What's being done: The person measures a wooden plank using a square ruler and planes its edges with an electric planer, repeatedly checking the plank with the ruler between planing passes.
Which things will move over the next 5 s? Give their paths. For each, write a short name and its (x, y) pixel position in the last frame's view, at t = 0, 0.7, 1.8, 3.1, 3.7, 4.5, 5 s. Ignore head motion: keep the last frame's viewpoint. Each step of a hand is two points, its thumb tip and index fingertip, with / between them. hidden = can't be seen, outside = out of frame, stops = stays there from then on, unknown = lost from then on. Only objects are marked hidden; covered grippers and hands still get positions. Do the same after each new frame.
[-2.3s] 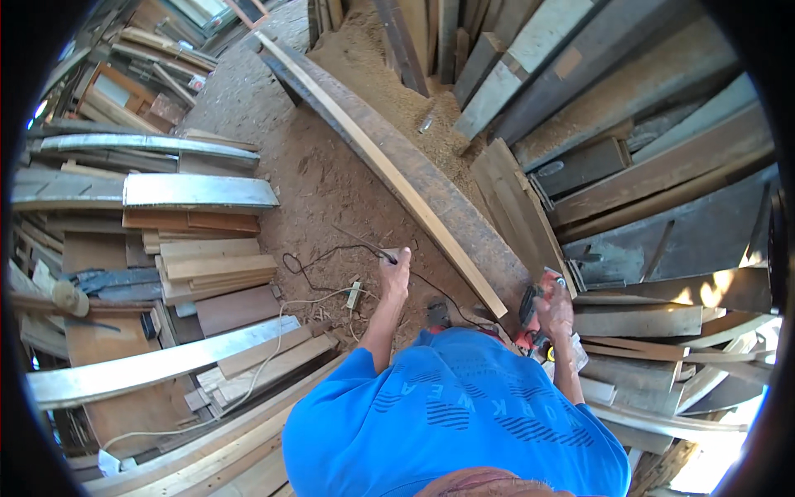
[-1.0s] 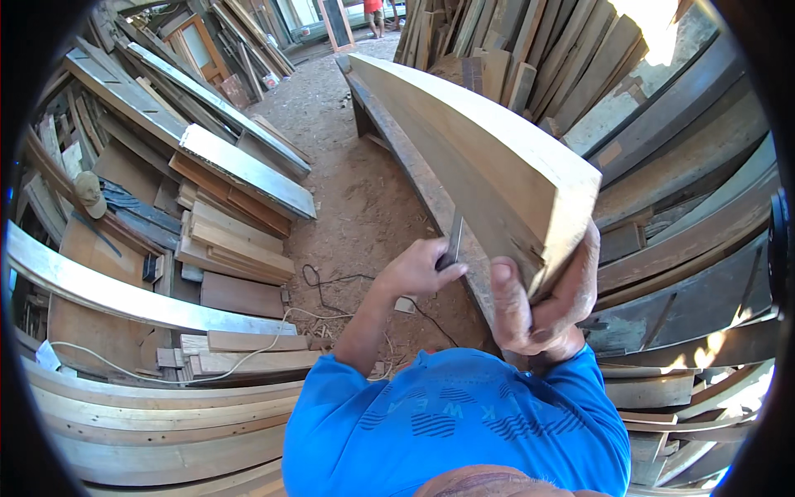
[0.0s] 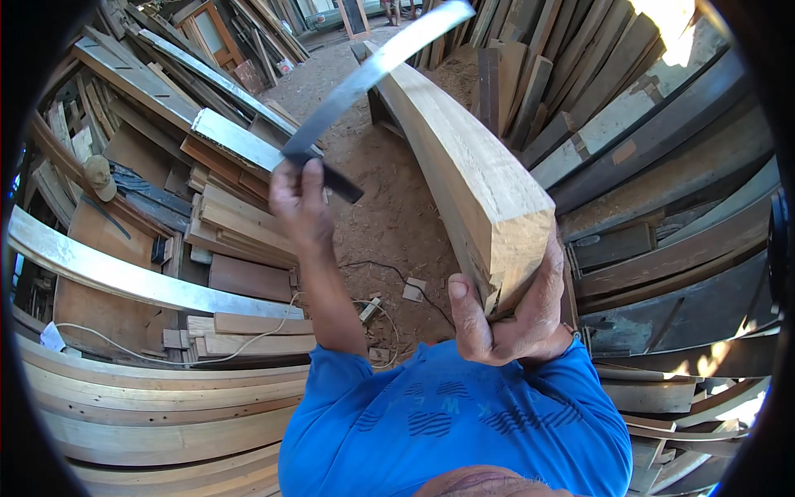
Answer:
long pale wooden plank: (460, 168) (434, 181) (438, 188) (475, 154) (480, 159) (535, 152) (610, 164)
steel try square with black handle: (348, 93) (451, 111) (435, 91) hidden hidden (490, 214) (706, 142)
left hand: (311, 161)/(305, 154) (400, 146)/(401, 143) (392, 114)/(394, 111) (424, 194)/(503, 167) (425, 191)/(490, 166) (529, 227)/(587, 213) (557, 263)/(539, 201)
right hand: (466, 288)/(532, 200) (453, 316)/(511, 259) (459, 326)/(517, 277) (456, 276)/(538, 176) (529, 215)/(499, 214) (562, 230)/(539, 197) (695, 311)/(700, 283)

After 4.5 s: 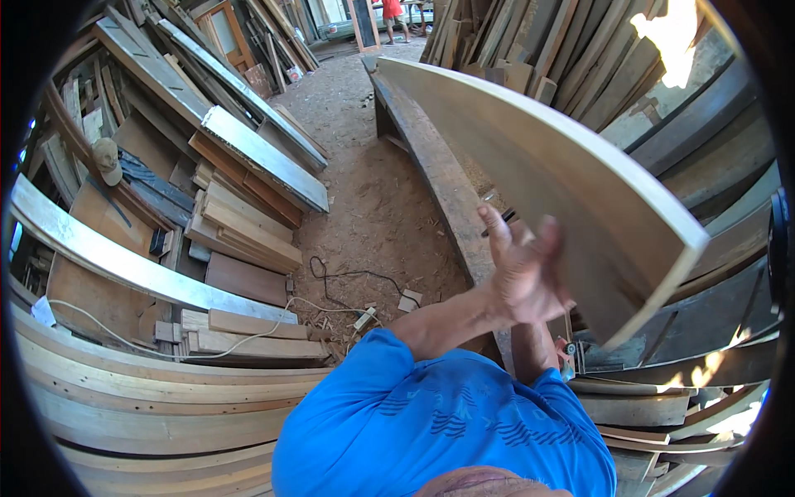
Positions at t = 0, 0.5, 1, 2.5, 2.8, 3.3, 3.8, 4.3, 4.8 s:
long pale wooden plank: (547, 168) (617, 181) (626, 207) (611, 202) (589, 220) (545, 178) (515, 150) (463, 178) (424, 201)
steel try square with black handle: (507, 214) (704, 158) hidden (763, 182) (753, 152) (606, 220) (549, 197) (499, 192) (450, 207)
left hand: (546, 219)/(597, 213) (569, 254)/(556, 195) (567, 194)/(546, 129) (537, 188)/(518, 145) (511, 229)/(488, 193) (459, 227)/(451, 225) (430, 273)/(422, 255) (390, 391)/(385, 375) (388, 416)/(378, 400)
right hand: (572, 232)/(552, 202) (694, 310)/(697, 290) unknown

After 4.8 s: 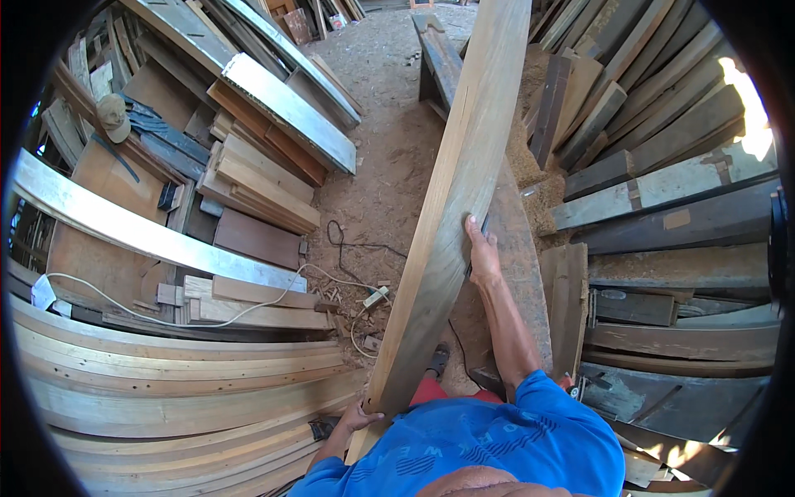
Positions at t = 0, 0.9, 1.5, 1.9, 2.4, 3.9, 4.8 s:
long pale wooden plank: (453, 205) (423, 259) (422, 254) (435, 260) (440, 277) (475, 243) (515, 259)
steel try square with black handle: (483, 227) (447, 263) (445, 311) (430, 312) (424, 298) (485, 313) (588, 286)
left hand: (381, 418)/(374, 398) (380, 443)/(374, 427) (411, 312)/(400, 301) (429, 295)/(414, 278) (408, 382)/(407, 367) (478, 386)/(474, 371) (496, 364)/(524, 356)
right hand: (466, 214)/(462, 220) (436, 257)/(431, 267) (440, 303)/(434, 305) (428, 305)/(411, 311) (442, 294)/(424, 304) (463, 330)/(486, 324) (588, 299)/(576, 302)

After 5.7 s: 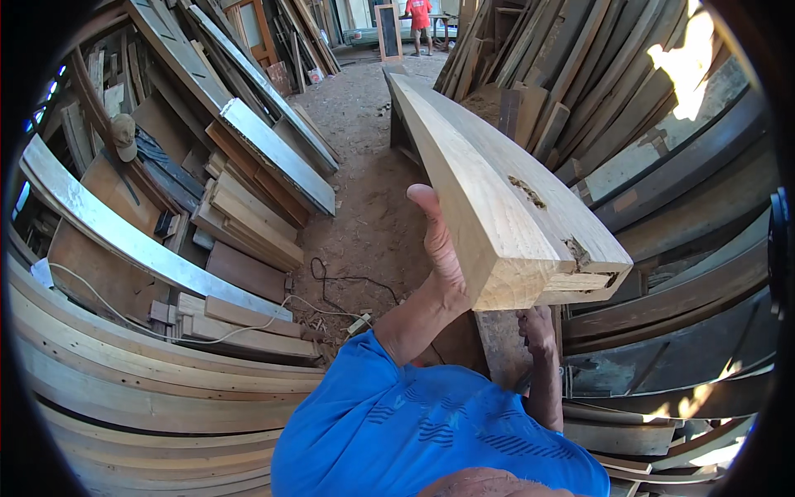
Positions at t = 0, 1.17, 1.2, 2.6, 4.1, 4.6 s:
long pale wooden plank: (484, 186) (464, 182) (463, 182) (383, 290) (387, 282) (391, 284)
steel try square with black handle: hidden (498, 300) (496, 299) (363, 227) (368, 184) (371, 183)
left hand: (412, 197)/(492, 165) (375, 186)/(474, 162) (377, 186)/(477, 164) (366, 397)/(388, 396) (364, 410)/(375, 403) (368, 414)/(379, 405)
right hand: (523, 301)/(519, 307) (503, 306)/(500, 311) (502, 305)/(499, 311) (402, 238)/(403, 232) (398, 191)/(397, 184) (400, 193)/(400, 186)

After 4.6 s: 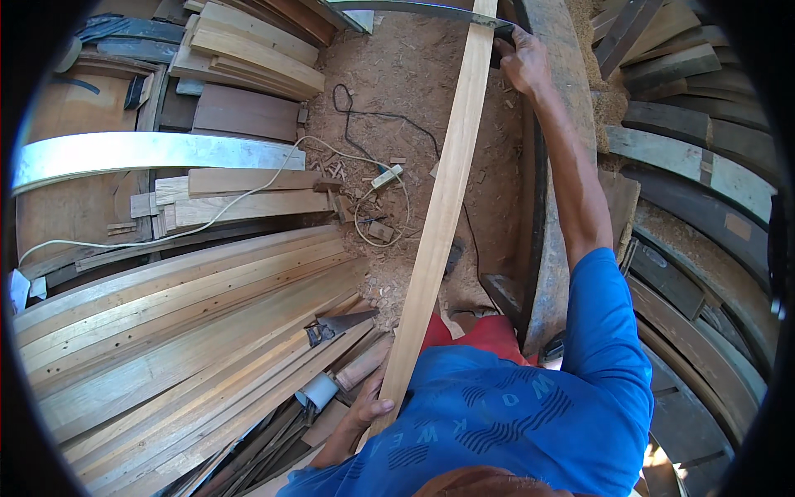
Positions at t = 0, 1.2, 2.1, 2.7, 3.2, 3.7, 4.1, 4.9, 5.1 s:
long pale wooden plank: (450, 186) (450, 202) (451, 194) (442, 186) (439, 182) (429, 178) (425, 180) (416, 177) (418, 171)
steel try square with black handle: (445, 12) (442, 101) (582, 206) (630, 181) (544, 136) (517, 115) (512, 115) (500, 112) (502, 113)
left hand: (388, 404)/(401, 363) (399, 379)/(415, 346) (400, 328)/(403, 284) (382, 330)/(384, 286) (407, 174)/(405, 131) (413, 123)/(415, 83) (406, 124)/(413, 88) (396, 123)/(401, 88) (392, 118)/(399, 93)
right hand: (497, 41)/(496, 30) (493, 148)/(495, 141) (605, 259)/(595, 255) (648, 251)/(636, 238) (593, 189)/(582, 186) (573, 156)/(561, 157) (561, 152)/(549, 154) (554, 147)/(543, 153) (555, 148)/(543, 153)

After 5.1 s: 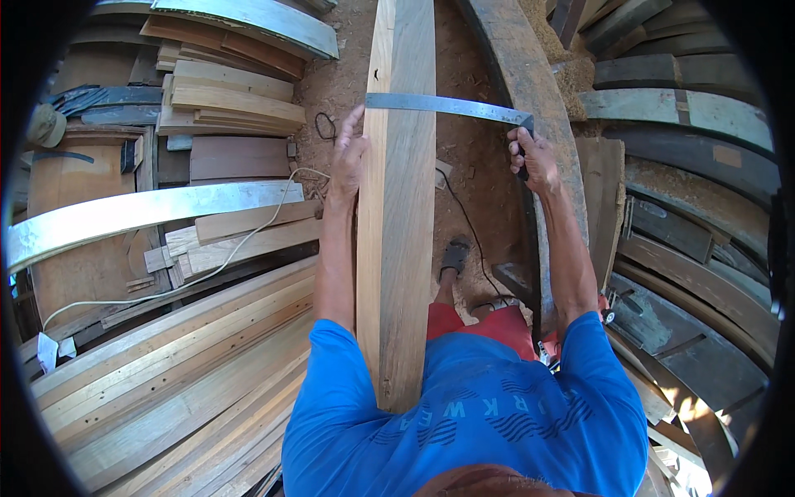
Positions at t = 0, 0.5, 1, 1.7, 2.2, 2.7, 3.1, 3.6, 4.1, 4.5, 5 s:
long pale wooden plank: (397, 180) (406, 190) (472, 305) (523, 313) (635, 446) (700, 447) (709, 453) (707, 452) hidden (662, 434) (610, 327)
steel try square with black handle: (465, 108) (536, 127) (437, 306) (454, 311) (680, 293) (608, 343) (606, 336) (599, 322) (592, 331) (585, 338) (577, 347)
left hand: (364, 138)/(366, 113) (361, 334)/(428, 322) (446, 384)/(469, 340) (495, 414)/(509, 337) (503, 484)/(646, 443) outside/(740, 394) unknown
right hand: (521, 129)/(512, 136) (585, 171)/(574, 170) (517, 315)/(516, 309) (538, 324)/(538, 315) (657, 330)/(658, 312) (586, 347)/(587, 344) (570, 349)/(574, 346) (567, 356)/(571, 351) (571, 348)/(576, 346) (566, 343)/(570, 341) (550, 372)/(558, 367)

